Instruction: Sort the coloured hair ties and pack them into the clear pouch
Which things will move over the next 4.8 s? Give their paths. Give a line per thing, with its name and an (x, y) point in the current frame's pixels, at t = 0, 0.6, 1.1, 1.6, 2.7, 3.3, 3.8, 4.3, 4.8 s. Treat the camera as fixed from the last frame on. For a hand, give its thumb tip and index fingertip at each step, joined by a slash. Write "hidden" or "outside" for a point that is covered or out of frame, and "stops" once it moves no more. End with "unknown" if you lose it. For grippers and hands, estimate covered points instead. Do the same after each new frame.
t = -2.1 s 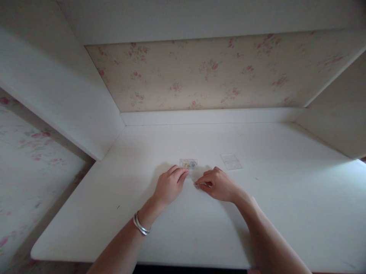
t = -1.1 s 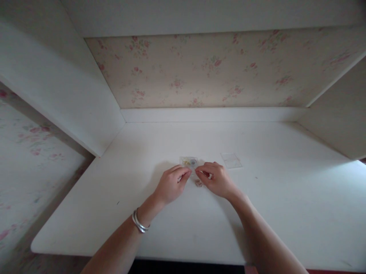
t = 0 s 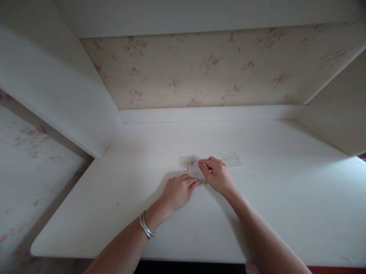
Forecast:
pink hair tie: (197, 183) (197, 183) (197, 183) (197, 183) (197, 184) (185, 166) (185, 167) hidden hidden
left hand: (196, 183)/(198, 184) (186, 172)/(188, 171) (182, 168)/(185, 169) (187, 176)/(189, 177) (196, 186)/(198, 188) (184, 169)/(186, 168) (184, 168)/(186, 169) (196, 191)/(198, 190) (196, 189)/(195, 191)
right hand: (201, 163)/(198, 164) (202, 175)/(201, 179) (202, 181)/(199, 184) (199, 167)/(196, 169) (203, 162)/(200, 164) (198, 181)/(198, 185) (199, 179)/(198, 184) (193, 166)/(191, 167) (204, 161)/(201, 163)

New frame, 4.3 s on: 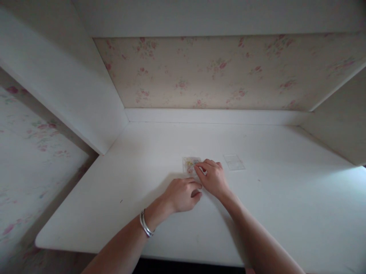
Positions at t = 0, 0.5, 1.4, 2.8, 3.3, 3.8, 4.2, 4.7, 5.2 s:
clear plastic lid: (234, 162) (234, 162) (234, 162) (234, 162) (234, 162) (234, 162) (234, 162) (234, 160) (213, 158)
green hair tie: (209, 183) (209, 183) (208, 182) (203, 167) hidden hidden hidden hidden hidden
grey hair tie: hidden hidden hidden hidden (206, 184) (207, 183) (201, 166) hidden hidden
left hand: (199, 192)/(201, 191) (199, 190)/(198, 192) (189, 170)/(190, 171) (205, 184)/(207, 186) (199, 171)/(200, 171) (188, 166)/(190, 164) stops
right hand: (197, 167)/(195, 168) (208, 163)/(205, 164) (214, 179)/(212, 181) (206, 166)/(203, 168) (211, 177)/(207, 179) (210, 181)/(208, 184) (204, 166)/(202, 167) (225, 161)/(235, 152) (214, 163)/(218, 150)

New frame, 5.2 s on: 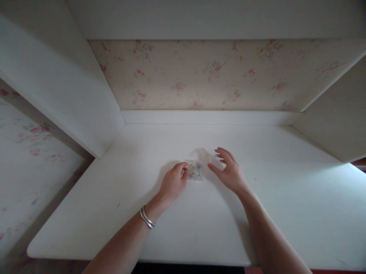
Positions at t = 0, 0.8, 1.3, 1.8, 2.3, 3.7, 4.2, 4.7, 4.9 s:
clear plastic lid: (210, 158) (197, 168) (195, 169) (193, 169) (193, 170) (194, 172) stops
left hand: (187, 170)/(188, 164) (197, 179)/(188, 158) (195, 181)/(190, 159) (196, 184)/(189, 159) (195, 185)/(190, 160) (196, 185)/(193, 162) (196, 186)/(193, 164) stops
right hand: (211, 164)/(215, 151) (207, 166)/(201, 153) (198, 174)/(197, 159) (197, 181)/(197, 159) (199, 180)/(198, 160) (202, 182)/(198, 164) stops

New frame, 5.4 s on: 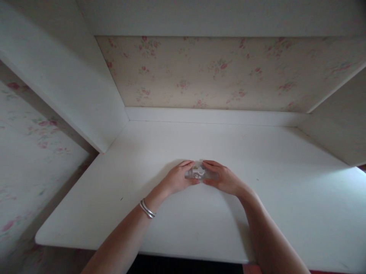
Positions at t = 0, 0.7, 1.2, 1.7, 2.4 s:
clear plastic box: (197, 173) (198, 169) (197, 167) (200, 164) (204, 176)
clear plastic lid: (197, 170) (199, 166) (198, 165) (200, 162) (204, 175)
left hand: (199, 182)/(197, 163) (195, 169)/(193, 159) (192, 166)/(193, 165) (197, 172)/(196, 172) (196, 169)/(196, 175)
right hand: (205, 180)/(200, 164) (206, 180)/(204, 159) (205, 175)/(207, 155) (206, 172)/(206, 156) (210, 164)/(207, 172)

